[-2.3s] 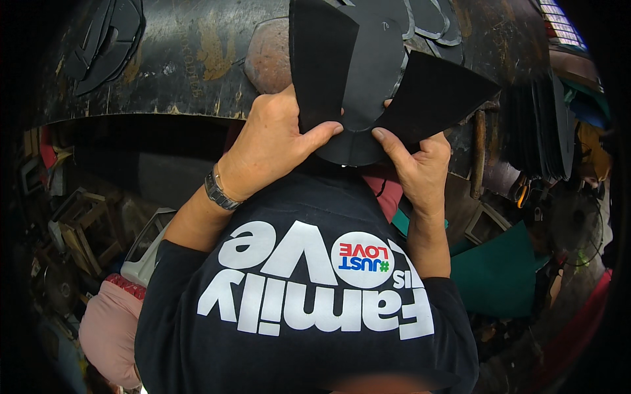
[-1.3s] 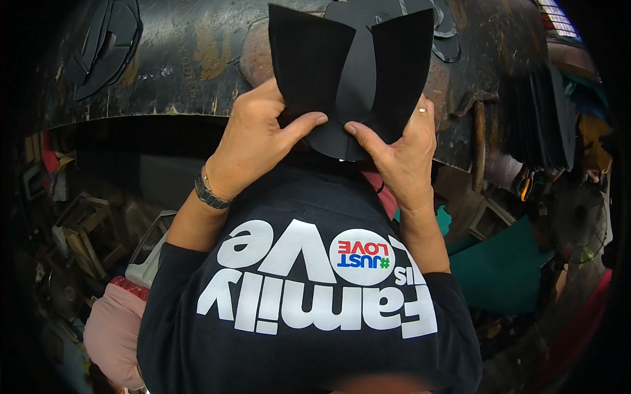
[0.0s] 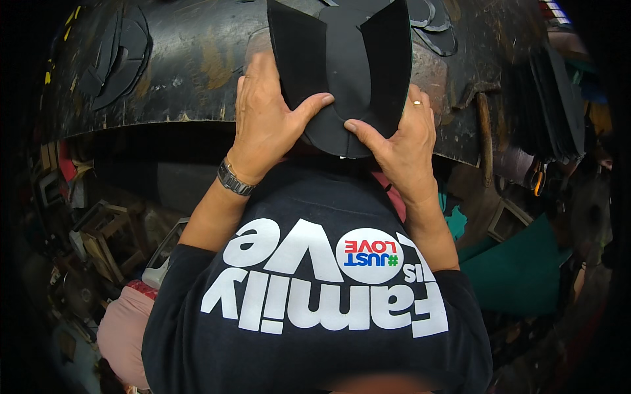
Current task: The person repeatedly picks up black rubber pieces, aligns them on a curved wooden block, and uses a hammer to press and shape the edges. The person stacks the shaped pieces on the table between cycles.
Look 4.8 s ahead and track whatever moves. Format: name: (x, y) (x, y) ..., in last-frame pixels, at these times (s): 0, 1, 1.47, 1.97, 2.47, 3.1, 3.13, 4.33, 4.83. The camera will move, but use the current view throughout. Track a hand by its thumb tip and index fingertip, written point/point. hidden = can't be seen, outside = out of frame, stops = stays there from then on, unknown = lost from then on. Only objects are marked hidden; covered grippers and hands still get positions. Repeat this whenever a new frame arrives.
black U-shaped rubber piece: (343, 138) (377, 138) (381, 134) (380, 131) (381, 131) (383, 121) stops
black oval rubber piece: (347, 61) (357, 57) (359, 55) (358, 52) (359, 55) (365, 82) (366, 82) (348, 49) (349, 49)
left hand: (328, 97)/(294, 48) (331, 149)/(361, 129) (334, 149)/(365, 125) (332, 144)/(364, 120) (338, 143)/(362, 118) (382, 52)/(382, 34) (385, 50)/(385, 33) (352, 118)/(361, 89) (351, 116)/(375, 90)
right hand: (350, 127)/(383, 86) (398, 135)/(402, 125) (401, 123)/(404, 116) (409, 112)/(412, 104) (400, 107)/(404, 94) (417, 77)/(425, 60) (416, 77)/(425, 61) (408, 81)/(418, 68) (406, 80)/(414, 66)

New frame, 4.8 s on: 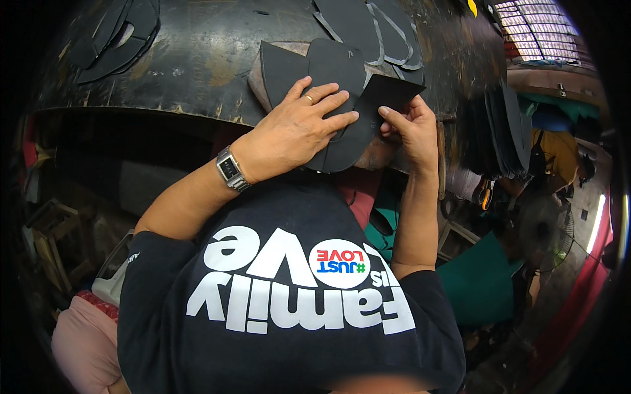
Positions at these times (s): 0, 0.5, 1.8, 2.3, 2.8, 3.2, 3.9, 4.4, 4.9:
black U-shaped rubber piece: (353, 143) (358, 141) (366, 138) (367, 137) (361, 143) (355, 148) (348, 149) (341, 149) (318, 155)
black oval rubber piece: (337, 75) (336, 71) (337, 73) (337, 72) (337, 74) (335, 74) (334, 80) (330, 83) (329, 94)
left hand: (329, 133)/(354, 113) (337, 149)/(356, 114) (325, 153)/(360, 116) (328, 150)/(361, 115) (318, 156)/(359, 117) (303, 145)/(352, 113) (300, 156)/(349, 119) (301, 183)/(350, 127) (276, 93)/(274, 30)
right hand: (379, 107)/(387, 96) (384, 86)/(387, 82) (380, 86)/(384, 83) (380, 86)/(384, 85) (377, 85)/(382, 82) (373, 83)/(384, 85) (360, 79)/(374, 81) (351, 94)/(383, 62) (364, 78)/(404, 43)

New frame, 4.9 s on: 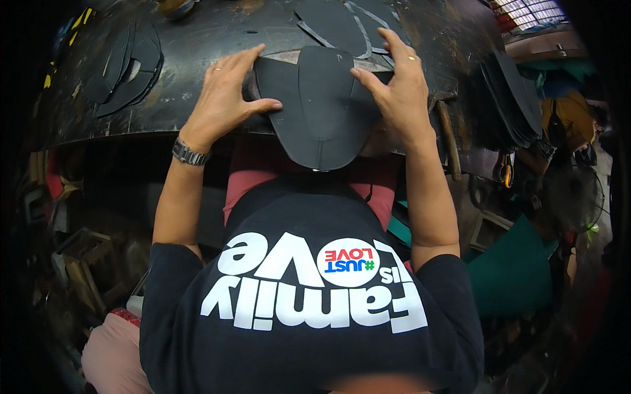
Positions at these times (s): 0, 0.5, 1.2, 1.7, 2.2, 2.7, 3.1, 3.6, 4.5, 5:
black U-shaped rubber piece: (325, 152) (326, 173) (327, 189) (326, 189) (318, 173) (317, 169) (319, 168) (335, 159) (349, 157) (352, 159)
black oval rubber piece: (324, 94) (326, 110) (329, 127) (328, 126) (329, 109) (320, 114) (330, 97) (334, 100) (339, 104) (349, 106)
wooden-handled hammer: (447, 126) (447, 126) (447, 126) (447, 126) (447, 126) (447, 126) (447, 126) (447, 102) (339, 65) (352, 75)
left hand: (278, 101)/(263, 45) (284, 108)/(275, 89) (283, 111)/(279, 107) (283, 110)/(279, 106) (299, 78)/(288, 74) (304, 74)/(293, 41) (301, 72)/(290, 37) (295, 161)/(310, 146) (312, 156)/(322, 142) (315, 161)/(321, 148)
right hand: (354, 72)/(383, 31) (323, 76)/(326, 70) (325, 90)/(328, 90) (326, 89)/(331, 91) (329, 72)/(333, 70) (325, 96)/(303, 82) (340, 141)/(310, 130) (443, 110)/(449, 90) (347, 82)/(345, 57) (361, 97)/(365, 67)

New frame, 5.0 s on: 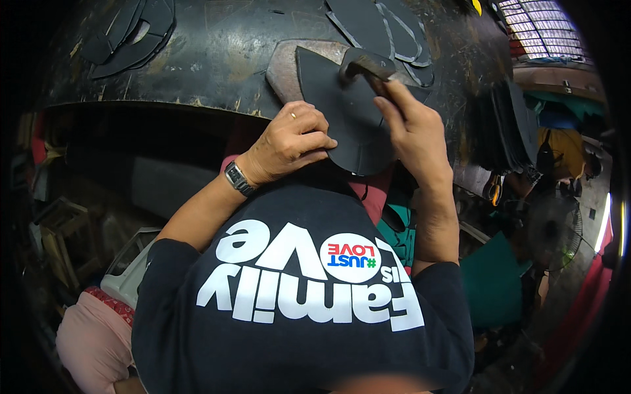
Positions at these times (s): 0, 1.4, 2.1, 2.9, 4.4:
black U-shaped rubber piece: (359, 160) (360, 144) (370, 147) (364, 149) (534, 141)
black oval rubber piece: (365, 106) (374, 85) (371, 88) (366, 89) (527, 89)
wooden-handled hammer: (376, 77) (397, 146) (481, 148) (472, 124) (452, 137)
left hand: (320, 155)/(331, 144) (322, 136)/(332, 126) (328, 157)/(354, 138) (326, 161)/(368, 130) (330, 125)/(341, 107)
right hand: (380, 101)/(389, 72) (399, 168)/(411, 140) (441, 167)/(462, 138) (437, 148)/(449, 123) (548, 118)/(573, 117)

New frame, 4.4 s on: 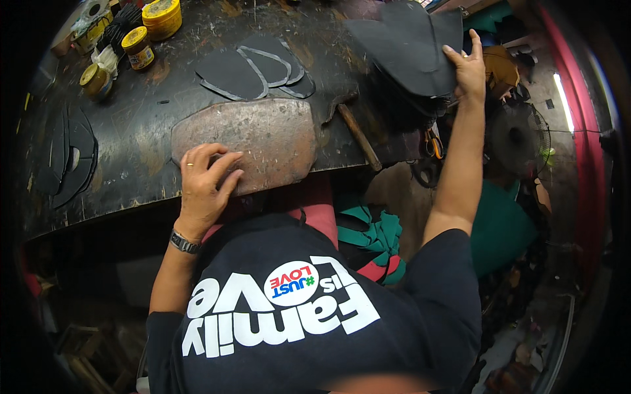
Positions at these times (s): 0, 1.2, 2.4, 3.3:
black U-shaped rubber piece: (429, 79) (411, 65) (411, 65) hidden
black oval rubber piece: (232, 75) (231, 72) (245, 127) (239, 125)
black U-shaped rubber piece: (85, 163) (85, 163) (84, 158) (359, 114)
left hand: (240, 175)/(240, 156) (208, 179)/(206, 168) (74, 146)/(71, 140) (260, 159)/(250, 125)
right hand: (439, 49)/(465, 31) (249, 91)/(252, 56) (276, 141)/(282, 107) (382, 113)/(381, 85)

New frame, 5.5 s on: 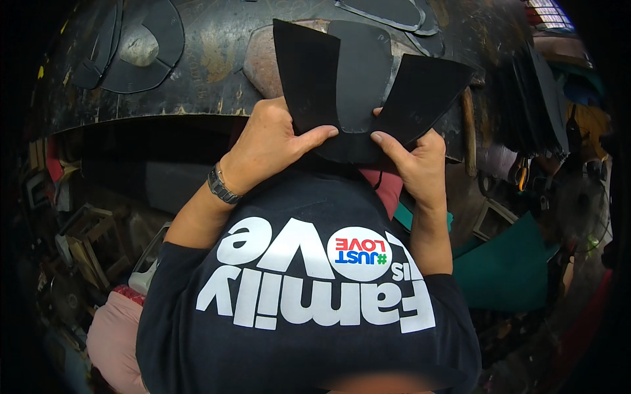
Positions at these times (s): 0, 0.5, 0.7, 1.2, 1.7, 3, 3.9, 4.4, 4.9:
black oval rubber piece: (363, 77) (363, 77) (363, 77) (363, 77) (358, 89) (351, 93) (348, 93) (349, 80) (364, 75)
black U-shaped rubber piece: (353, 148) (352, 148) (351, 148) (351, 147) (347, 150) (339, 148) (337, 147) (339, 148) (369, 146)
left hand: (326, 132)/(319, 116) (330, 132)/(308, 125) (332, 131)/(314, 116) (333, 130)/(325, 101) (332, 129)/(323, 100) (324, 115)/(314, 81) (320, 95)/(307, 68) (316, 120)/(343, 104) (322, 151)/(355, 133)
right hand: (376, 138)/(379, 118) (375, 138)/(379, 119) (374, 138)/(378, 119) (372, 132)/(380, 117) (349, 131)/(377, 104) (339, 124)/(374, 106) (337, 123)/(373, 103) (342, 123)/(374, 100) (390, 129)/(395, 116)

